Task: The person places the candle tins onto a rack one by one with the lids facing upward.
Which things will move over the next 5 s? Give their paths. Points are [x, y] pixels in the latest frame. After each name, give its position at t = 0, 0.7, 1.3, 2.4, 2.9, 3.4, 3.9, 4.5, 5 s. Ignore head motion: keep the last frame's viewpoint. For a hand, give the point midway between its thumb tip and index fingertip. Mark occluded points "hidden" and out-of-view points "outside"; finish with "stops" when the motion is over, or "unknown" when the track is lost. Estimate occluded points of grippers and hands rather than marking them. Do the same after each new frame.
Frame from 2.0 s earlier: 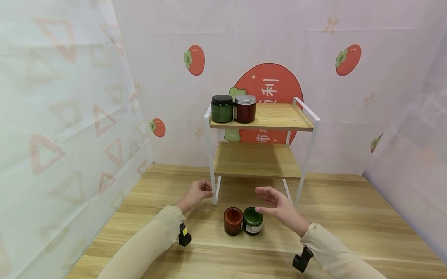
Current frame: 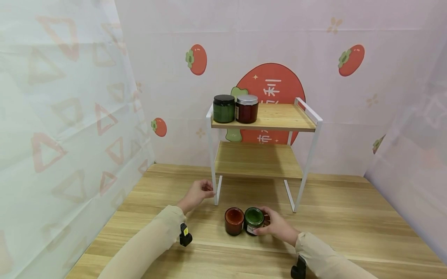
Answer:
green candle jar with black lid and white label: [254, 221] [254, 221] [255, 221] [264, 192] [264, 196] [263, 196] [263, 195] [265, 192] [265, 180]
right hand: [255, 223] [255, 225] [256, 225] [262, 192] [263, 191] [262, 191] [262, 191] [264, 189] [264, 175]

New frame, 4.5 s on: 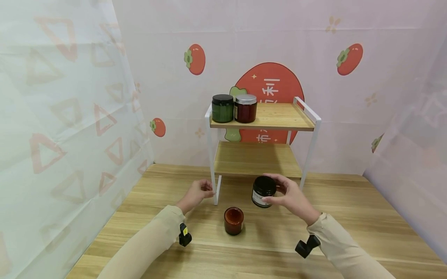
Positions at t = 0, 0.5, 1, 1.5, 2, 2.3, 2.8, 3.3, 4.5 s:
green candle jar with black lid and white label: [264, 191] [264, 180] [270, 152] [274, 120] [274, 99] [274, 97] [272, 98] [270, 105] [268, 110]
right hand: [263, 188] [263, 175] [269, 146] [274, 113] [273, 91] [272, 89] [269, 89] [268, 96] [266, 102]

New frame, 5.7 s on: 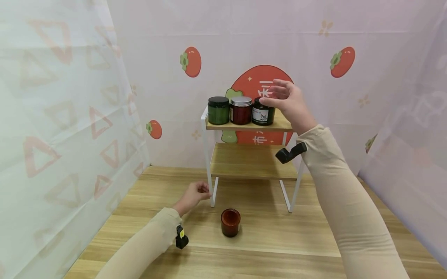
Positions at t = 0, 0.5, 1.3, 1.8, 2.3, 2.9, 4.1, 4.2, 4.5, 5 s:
right hand: [267, 88] [273, 89] [255, 143] [250, 166] [237, 188] [231, 213] [231, 224] [231, 225] [230, 226] [234, 220]

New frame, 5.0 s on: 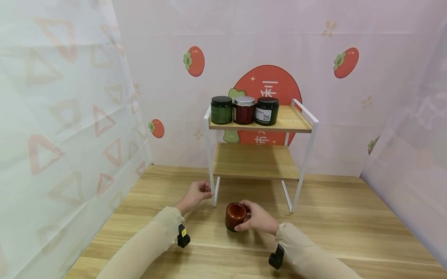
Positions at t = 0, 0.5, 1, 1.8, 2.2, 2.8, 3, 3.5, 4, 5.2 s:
amber candle jar with black lid: [235, 217] [244, 191] [246, 195] [249, 191] [252, 186] [264, 179] [268, 174] [283, 163] [292, 134] [295, 98]
right hand: [235, 219] [242, 191] [245, 190] [248, 189] [253, 183] [264, 174] [271, 170] [285, 157] [296, 128] [296, 91]

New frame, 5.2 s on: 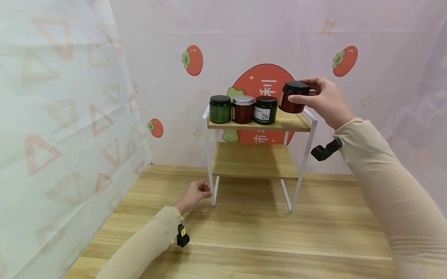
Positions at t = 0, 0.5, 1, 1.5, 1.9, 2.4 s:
amber candle jar with black lid: [294, 97] [291, 101] [290, 106] [290, 108] stops
right hand: [295, 90] [291, 94] [290, 99] [289, 101] stops

